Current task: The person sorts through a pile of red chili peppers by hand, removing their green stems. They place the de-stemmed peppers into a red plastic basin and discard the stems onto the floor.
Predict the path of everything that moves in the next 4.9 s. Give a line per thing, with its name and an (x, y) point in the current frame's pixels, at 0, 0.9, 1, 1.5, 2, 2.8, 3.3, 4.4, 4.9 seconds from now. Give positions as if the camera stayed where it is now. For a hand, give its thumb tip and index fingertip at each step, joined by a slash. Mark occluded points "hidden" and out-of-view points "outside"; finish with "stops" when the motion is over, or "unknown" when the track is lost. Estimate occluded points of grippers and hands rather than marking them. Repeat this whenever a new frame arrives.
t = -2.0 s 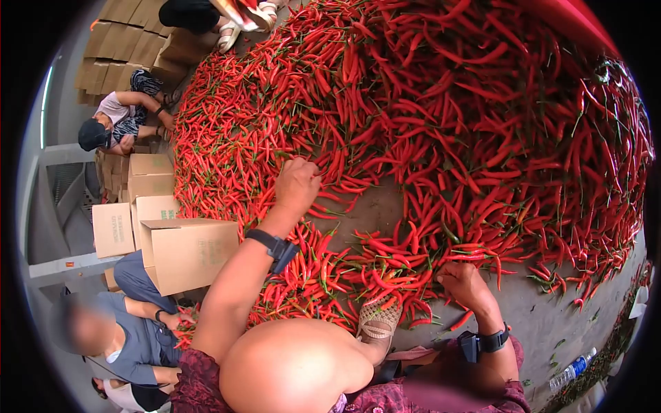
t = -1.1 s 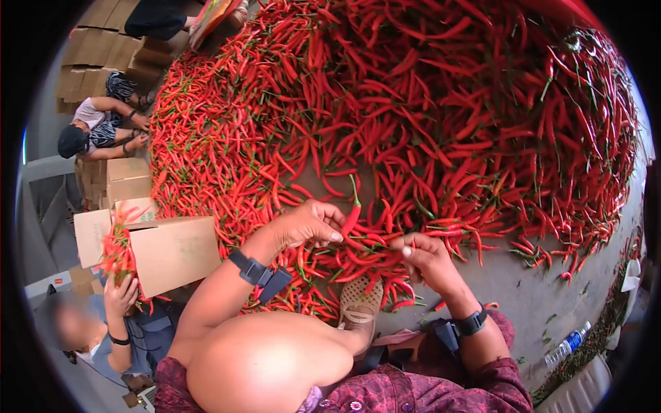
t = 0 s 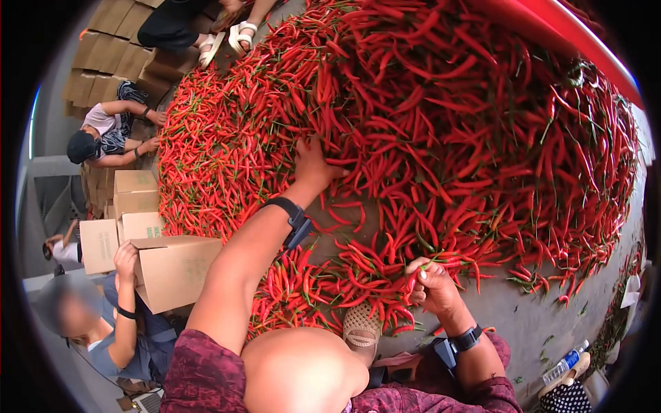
left hand: (340, 171)/(316, 136) (277, 219)/(281, 204) (283, 222)/(290, 209) (343, 146)/(342, 136) (312, 148)/(311, 148) (401, 254)/(388, 256) (398, 269)/(396, 270) (337, 185)/(337, 147) (271, 217)/(272, 194)
right hand: (424, 272)/(410, 270) (430, 275)/(419, 270) (428, 277)/(416, 271) (427, 268)/(416, 262) (429, 269)/(418, 264) (400, 278)/(396, 279) (404, 280)/(402, 284) (414, 269)/(411, 270) (415, 274)/(412, 273)

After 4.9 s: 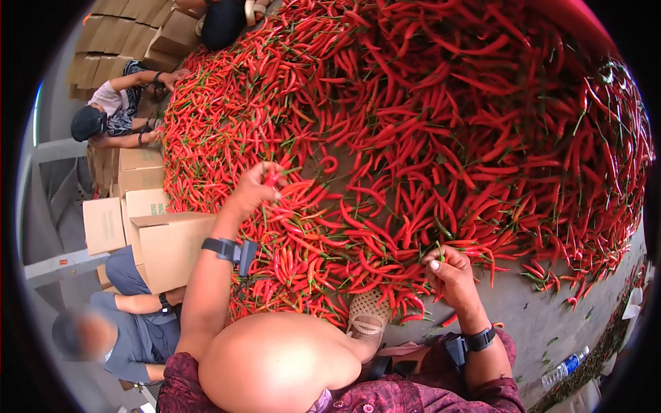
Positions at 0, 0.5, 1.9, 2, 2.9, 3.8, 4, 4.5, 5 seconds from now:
bunch of chili peppers and green stems: (438, 259) (437, 262) (461, 266) (462, 275) (483, 258) (494, 263) (492, 259) (492, 260) (476, 259)
left hand: (279, 193)/(280, 169) (320, 190)/(319, 162) (384, 386)/(370, 369) (355, 365)/(353, 351) (374, 274)/(385, 244) (405, 170)/(423, 122) (463, 197)/(507, 179) (369, 172)/(398, 165) (322, 221)/(326, 208)
right hand: (432, 263)/(428, 261) (430, 265)/(428, 264) (453, 270)/(449, 267) (454, 278)/(449, 275) (477, 258)/(470, 254) (492, 263)/(482, 257) (491, 260)/(481, 255) (489, 262)/(480, 257) (470, 263)/(463, 258)

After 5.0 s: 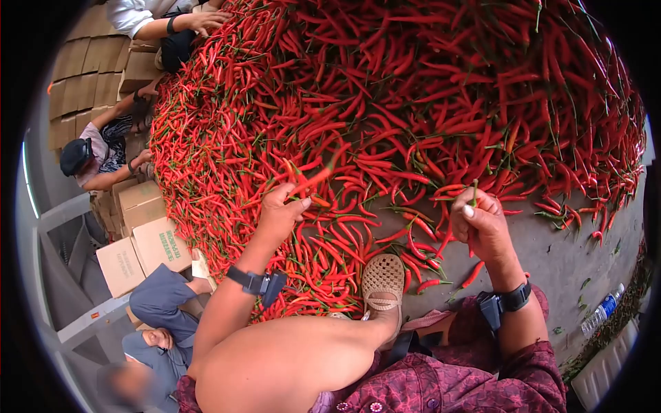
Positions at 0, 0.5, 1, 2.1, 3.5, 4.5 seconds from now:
bunch of chili peppers and green stems: (472, 204) (420, 230) (417, 235) (465, 221) (456, 224) (436, 236)
handful of red chili peppers: (313, 181) (376, 214) (391, 216) (348, 211) hidden hidden
green chili stem: hidden hidden hidden hidden (350, 207) (374, 223)
left hand: (306, 203)/(307, 189) (362, 223)/(379, 226) (397, 224)/(402, 220) (341, 230)/(352, 208) (343, 204)/(346, 204) (371, 225)/(372, 223)
right hand: (465, 210)/(458, 206) (411, 236)/(406, 226) (406, 242)/(402, 234) (469, 210)/(464, 221) (454, 226)/(447, 227) (433, 244)/(432, 242)

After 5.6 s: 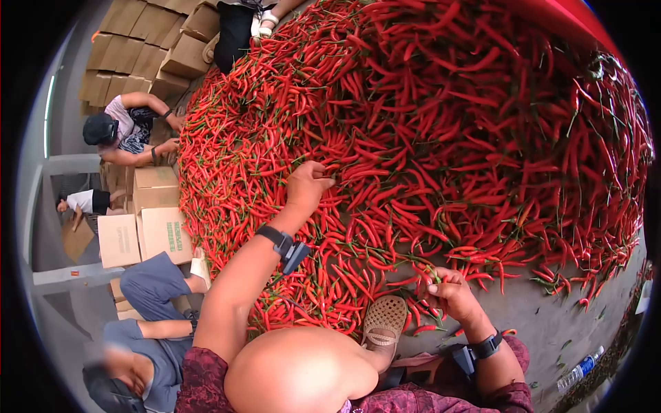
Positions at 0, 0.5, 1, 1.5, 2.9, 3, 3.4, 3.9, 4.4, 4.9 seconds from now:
bunch of chili peppers and green stems: (433, 281) (441, 276) (429, 280) (421, 292) (511, 256) (506, 254) (493, 256) (479, 260) (475, 259) (470, 258)
slim red chili pepper: (328, 173) (352, 223) (398, 266) (411, 279) hidden hidden hidden hidden hidden hidden
left hand: (332, 180)/(324, 173) (350, 201)/(349, 202) (400, 258)/(395, 260) (412, 260)/(412, 265) (366, 259)/(374, 232) (376, 258)/(381, 232) (345, 244)/(342, 230) (333, 273)/(327, 258) (339, 244)/(340, 232) (347, 239)/(344, 228)
right hand: (429, 285)/(428, 285) (438, 279)/(433, 268) (422, 285)/(422, 279) (415, 291)/(415, 289) (505, 248)/(503, 250) (501, 248)/(499, 250) (488, 250)/(487, 253) (473, 255)/(470, 256) (469, 255)/(465, 256) (463, 257)/(460, 257)

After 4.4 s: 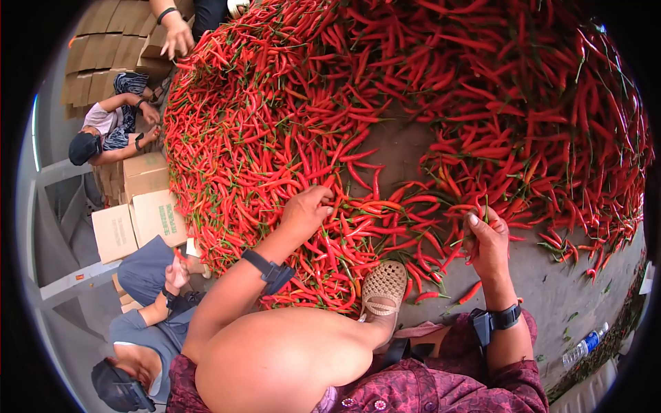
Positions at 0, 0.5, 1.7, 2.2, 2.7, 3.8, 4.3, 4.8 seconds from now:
bunch of chili peppers and green stems: (479, 219) (474, 218) (428, 248) (474, 233) (473, 239) (447, 238) (426, 247) (470, 246)
green chili stem: hidden hidden hidden hidden hidden (348, 187) (408, 251) hidden
left hand: (330, 207)/(329, 193) (339, 201)/(334, 190) (416, 258)/(411, 228) (354, 239)/(364, 222) (329, 230)/(319, 227) (344, 187)/(341, 178) (399, 260)/(407, 245) (306, 252)/(301, 243)
right hand: (472, 214)/(469, 215) (466, 216)/(463, 216) (422, 250)/(419, 244) (468, 225)/(469, 224) (470, 232)/(467, 230) (438, 233)/(438, 227) (417, 251)/(418, 252) (461, 234)/(459, 237)

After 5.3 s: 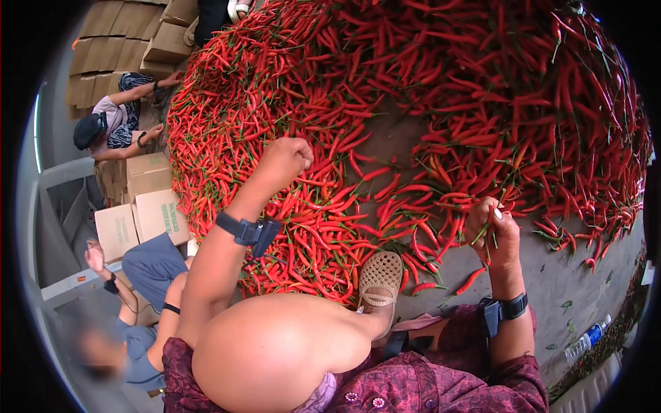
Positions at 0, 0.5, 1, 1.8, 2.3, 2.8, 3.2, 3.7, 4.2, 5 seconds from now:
bunch of chili peppers and green stems: (489, 225) (484, 219) (485, 225) (503, 212) (497, 204) (477, 204) (443, 216) (564, 210) (547, 205) (521, 212)
yellow chili pepper: hidden hidden hidden hidden hidden (414, 190) (429, 231) (574, 207) (547, 203) (523, 214)
left hand: (309, 164)/(309, 162) (304, 223)/(295, 218) (310, 212)/(311, 213) (366, 178)/(363, 169) (428, 171)/(420, 170) (418, 177)/(418, 167) (425, 219)/(423, 200) (483, 247)/(505, 244) (371, 186)/(386, 173) (296, 176)/(301, 177)
right hand: (499, 209)/(486, 218) (494, 201)/(483, 211) (491, 207)/(481, 218) (513, 195)/(500, 206) (505, 190)/(493, 202) (471, 203)/(472, 204) (434, 220)/(430, 210) (576, 205)/(571, 192) (553, 199)/(547, 189) (528, 205)/(518, 198)

